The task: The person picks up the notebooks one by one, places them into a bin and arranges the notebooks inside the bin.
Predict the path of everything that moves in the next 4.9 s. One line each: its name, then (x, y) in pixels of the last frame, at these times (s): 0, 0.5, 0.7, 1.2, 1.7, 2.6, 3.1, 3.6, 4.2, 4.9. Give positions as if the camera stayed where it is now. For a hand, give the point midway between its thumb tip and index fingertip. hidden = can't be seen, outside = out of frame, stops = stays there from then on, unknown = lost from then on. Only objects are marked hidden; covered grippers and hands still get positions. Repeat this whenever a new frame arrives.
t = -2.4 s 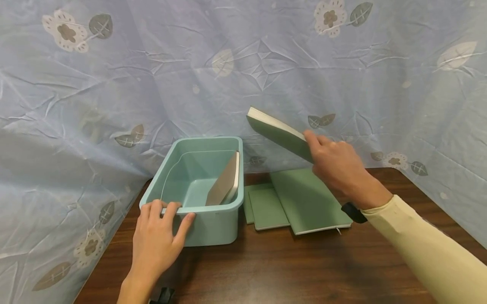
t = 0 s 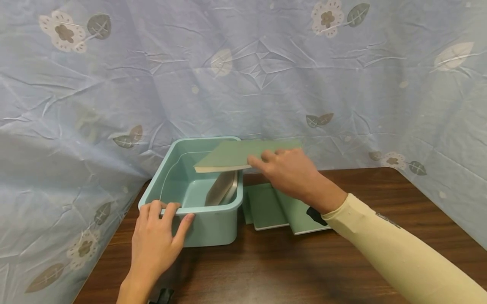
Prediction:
green notebook: (243, 154) (245, 155) (244, 155) (237, 159) (231, 164) (216, 181) stops
right hand: (254, 161) (254, 164) (252, 164) (243, 170) (242, 168) (236, 167) (242, 170) (251, 176) (263, 181) (265, 187)

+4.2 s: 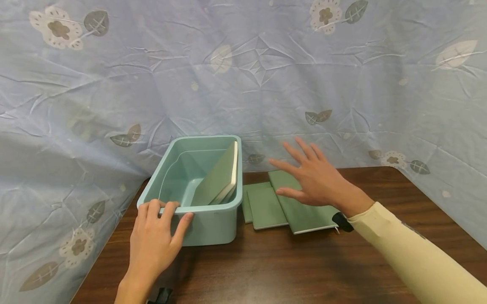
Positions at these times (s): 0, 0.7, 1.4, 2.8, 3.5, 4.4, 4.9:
green notebook: (306, 210) (306, 210) (306, 210) (306, 210) (306, 210) (305, 191) (305, 190)
right hand: (266, 176) (267, 182) (265, 202) unknown

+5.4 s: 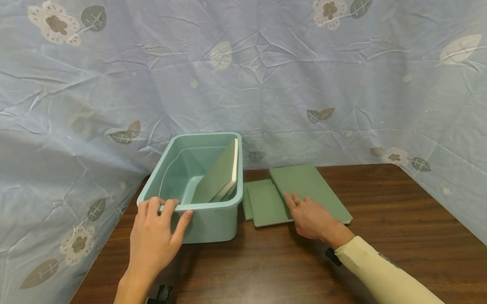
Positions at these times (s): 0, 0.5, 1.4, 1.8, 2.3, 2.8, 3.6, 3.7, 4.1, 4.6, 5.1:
green notebook: (307, 191) (308, 189) (305, 179) (303, 175) (303, 169) (303, 164) (299, 150) (298, 147) (297, 136) (292, 127) (286, 120)
right hand: (281, 203) (283, 199) (294, 187) (302, 181) (306, 172) (309, 166) (307, 149) (307, 147) (306, 136) (301, 127) (296, 121)

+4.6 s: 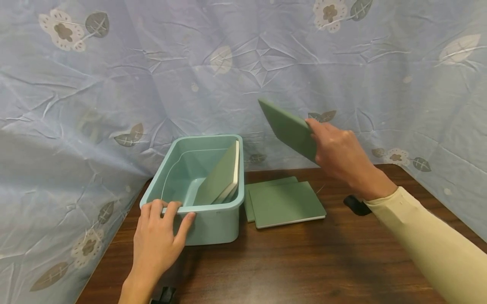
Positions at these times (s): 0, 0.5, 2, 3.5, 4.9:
green notebook: (291, 131) (286, 124) (254, 124) (226, 139) (240, 152)
right hand: (301, 130) (295, 125) (268, 126) (245, 147) (248, 166)

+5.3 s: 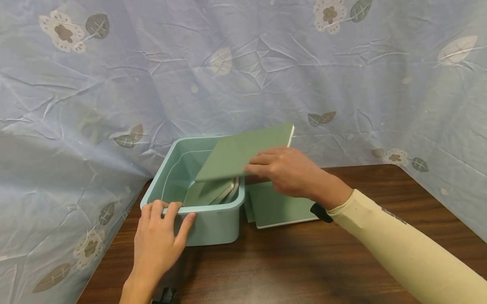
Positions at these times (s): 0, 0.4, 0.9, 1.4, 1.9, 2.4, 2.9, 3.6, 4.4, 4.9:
green notebook: (241, 153) (241, 153) (239, 153) (214, 177) (210, 180) stops
right hand: (250, 169) (250, 169) (248, 170) (239, 170) (242, 170) (245, 171) (252, 179) (256, 192) (254, 201) (254, 209)

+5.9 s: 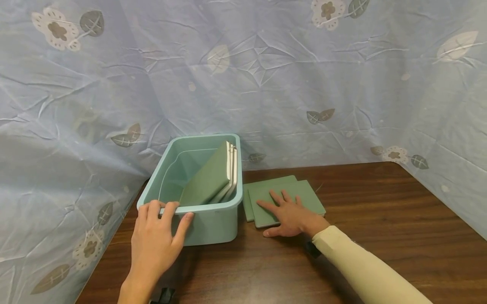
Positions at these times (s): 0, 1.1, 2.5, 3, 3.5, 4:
right hand: (253, 213) (253, 211) (255, 208) (257, 205) stops

